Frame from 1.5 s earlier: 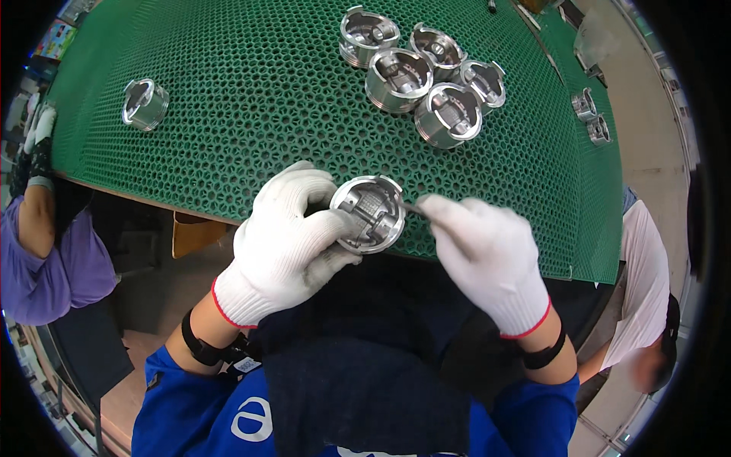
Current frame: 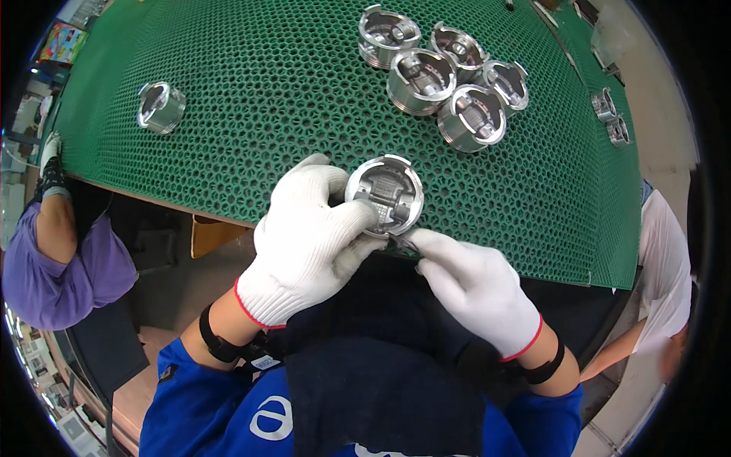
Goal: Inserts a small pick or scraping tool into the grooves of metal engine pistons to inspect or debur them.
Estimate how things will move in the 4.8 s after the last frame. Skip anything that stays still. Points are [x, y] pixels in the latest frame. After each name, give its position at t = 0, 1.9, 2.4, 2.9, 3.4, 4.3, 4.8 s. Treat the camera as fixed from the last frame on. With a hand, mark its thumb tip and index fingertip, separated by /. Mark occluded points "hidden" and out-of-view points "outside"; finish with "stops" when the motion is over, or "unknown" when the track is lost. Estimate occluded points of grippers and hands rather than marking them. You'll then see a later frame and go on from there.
thin metal scraping tool: [402, 243] [494, 211] [527, 224] [516, 228] [503, 232] [426, 252] [510, 218]
silver engine piston: [385, 197] [163, 89] stops
silver engine piston: [472, 118] [472, 118] [411, 195] [386, 212] [398, 198] [412, 206] [217, 71]
left hand: [376, 246]/[370, 219] [365, 257]/[402, 196] [391, 239]/[403, 208] [376, 254]/[369, 228] [393, 254]/[381, 189] [394, 255]/[394, 223] [231, 94]/[212, 73]
right hand: [426, 269]/[410, 240] [512, 241]/[478, 212] [522, 241]/[494, 214] [448, 252]/[434, 224] [510, 259]/[479, 224] [448, 271]/[440, 250] [509, 235]/[496, 209]

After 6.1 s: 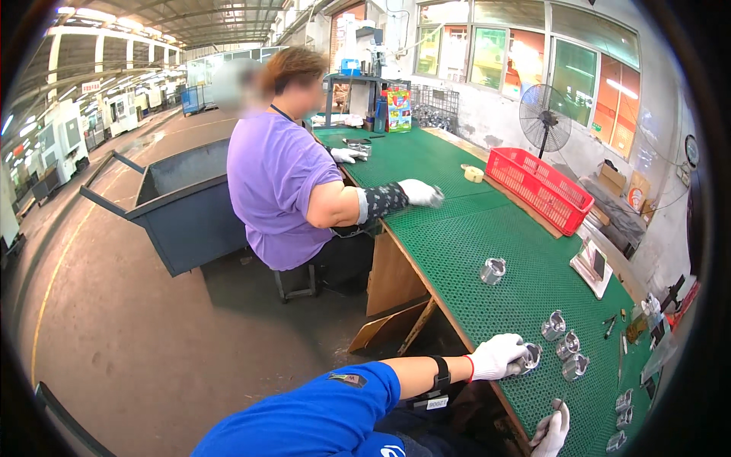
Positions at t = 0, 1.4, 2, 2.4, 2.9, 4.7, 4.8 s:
thin metal scraping tool: [561, 404] [509, 398] [530, 424] [510, 407] [540, 427] hidden hidden
silver engine piston: [524, 358] [519, 372] [522, 376] [522, 377] [518, 333] [513, 287] [513, 287]
silver engine piston: [553, 327] [553, 327] [553, 327] [553, 327] [553, 327] [527, 370] [527, 371]
left hand: [516, 370]/[520, 356] [497, 393]/[505, 378] [498, 398]/[513, 380] [497, 399]/[511, 381] [493, 347]/[508, 335] [506, 390]/[523, 373] [505, 389]/[522, 375]
right hand: [556, 411]/[558, 398] [514, 412]/[517, 399] [528, 434]/[533, 415] [519, 418]/[521, 402] [536, 435]/[534, 422] [544, 455]/[542, 444] [546, 452]/[547, 435]

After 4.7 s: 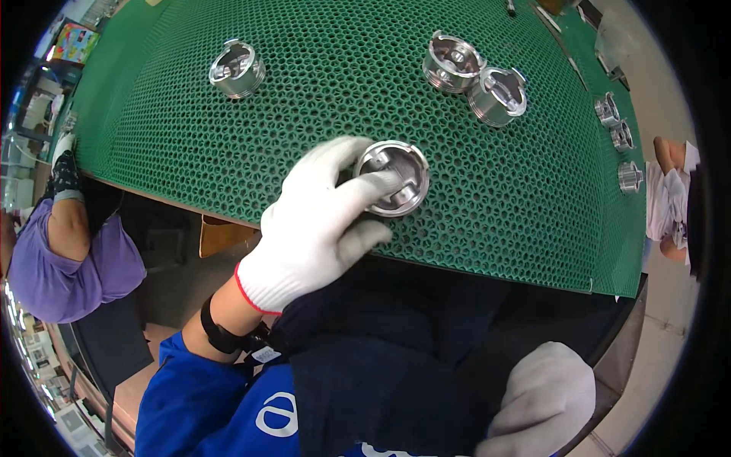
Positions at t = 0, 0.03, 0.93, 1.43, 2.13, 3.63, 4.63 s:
thin metal scraping tool: hidden hidden [436, 201] [467, 216] [503, 233] hidden [528, 168]
silver engine piston: [392, 178] [394, 177] [390, 211] [329, 168] [146, 99] stops
silver engine piston: [453, 63] [453, 63] [453, 63] [453, 63] [448, 68] [386, 206] [214, 58]
left hand: [381, 234]/[388, 190] [380, 234]/[389, 193] [378, 258]/[379, 226] [326, 210]/[321, 186] [406, 58]/[431, 50] [383, 263]/[378, 220] [205, 82]/[194, 48]
right hand: [487, 453]/[469, 455] outside [462, 214]/[459, 201] [458, 263]/[446, 236] [502, 249]/[485, 226] [512, 268]/[489, 255] [510, 177]/[519, 131]

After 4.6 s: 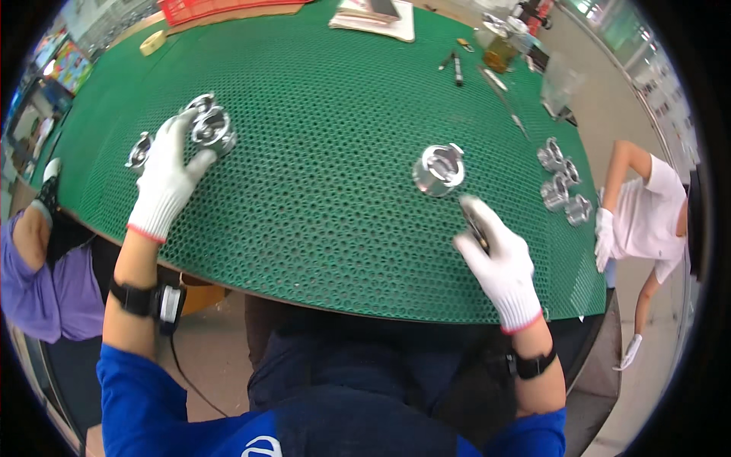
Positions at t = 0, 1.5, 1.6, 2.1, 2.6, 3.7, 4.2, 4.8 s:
thin metal scraping tool: [475, 228] [439, 291] [441, 301] hidden hidden hidden hidden hidden
silver engine piston: [439, 169] [365, 276] [372, 269] [362, 267] [192, 190] stops
silver engine piston: hidden hidden hidden hidden [562, 201] [556, 202] [506, 222] [351, 231]
silver engine piston: hidden hidden hidden hidden [564, 162] hidden [484, 178] [292, 204]
left hand: [202, 149]/[195, 116] [353, 314]/[343, 266] [368, 322]/[360, 270] [347, 306]/[356, 281] [188, 217]/[178, 190] [280, 245]/[274, 219] [279, 248]/[273, 224] [323, 281]/[344, 245]
right hand: [460, 238]/[467, 198] [443, 314]/[430, 289] [449, 318]/[435, 294] [411, 304]/[404, 286] [576, 215]/[581, 201] [560, 187]/[557, 171] [519, 202]/[508, 185] [456, 282]/[455, 228]

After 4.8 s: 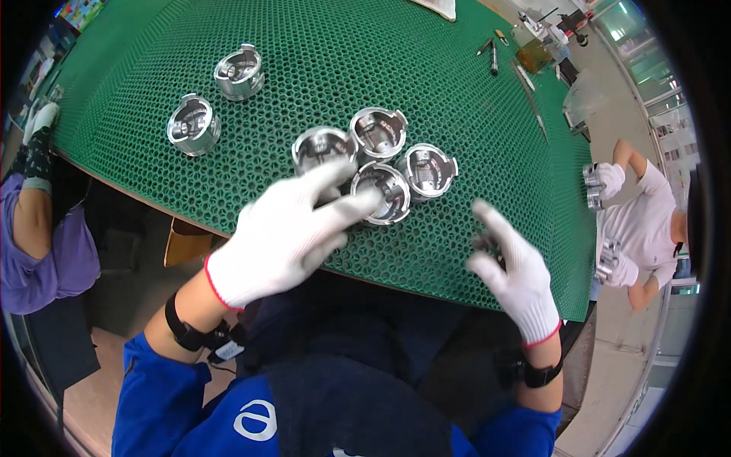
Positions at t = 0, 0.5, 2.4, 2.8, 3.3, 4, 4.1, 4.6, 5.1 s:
thin metal scraping tool: hidden hidden [457, 260] [465, 260] [497, 255] [374, 283] [373, 288] [453, 255] [370, 262]
silver engine piston: [193, 126] [193, 126] [193, 126] [157, 56] hidden hidden hidden hidden hidden
silver engine piston: [380, 193] [369, 224] [269, 156] [168, 76] [172, 85] hidden hidden hidden hidden
silver engine piston: [323, 154] [328, 124] [328, 124] [328, 124] [336, 182] [358, 245] [358, 242] [362, 223] [357, 223]
left hand: [338, 243]/[370, 207] [351, 267]/[357, 232] [273, 203]/[264, 175] [184, 100]/[164, 67] [323, 223]/[331, 195] [347, 287]/[341, 260] [346, 286]/[342, 257] [355, 274]/[359, 231] [348, 268]/[345, 238]
right hand: [471, 260]/[477, 206] [457, 286]/[441, 258] [460, 279]/[445, 261] [465, 271]/[450, 254] [500, 260]/[482, 242] [394, 303]/[380, 275] [386, 309]/[368, 284] [459, 280]/[440, 255] [399, 282]/[386, 255]

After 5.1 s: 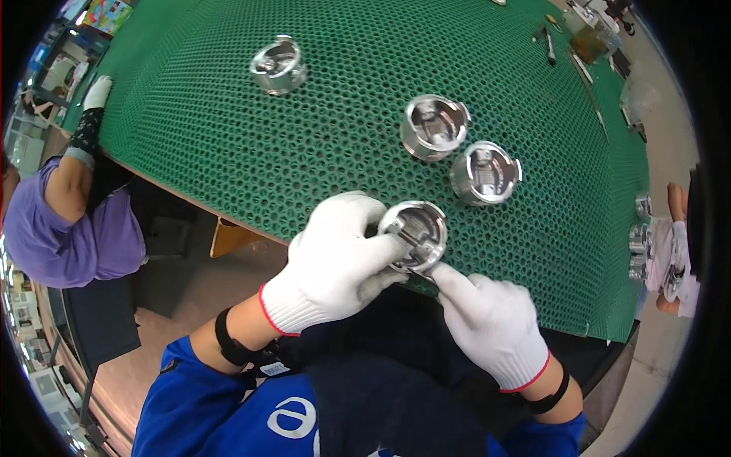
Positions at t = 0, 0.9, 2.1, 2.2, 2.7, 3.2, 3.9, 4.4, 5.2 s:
thin metal scraping tool: [424, 275] [491, 265] [511, 252] [508, 253] [490, 263] [467, 274] [472, 267] [475, 263] [421, 263]
silver engine piston: [412, 236] [172, 87] [172, 87] [172, 87] hidden hidden hidden hidden hidden
silver engine piston: [434, 127] [434, 127] [406, 219] [403, 218] [378, 235] [408, 235] [434, 233] [400, 219] [394, 225]
left hand: [400, 280]/[399, 250] [356, 132]/[374, 75] [395, 251]/[389, 219] [394, 248]/[388, 217] [375, 261]/[371, 237] [394, 264]/[394, 241] [418, 263]/[425, 232] [408, 257]/[405, 221] [381, 246]/[377, 222]
right hand: [450, 298]/[441, 270] [496, 289]/[487, 265] [507, 270]/[499, 238] unknown

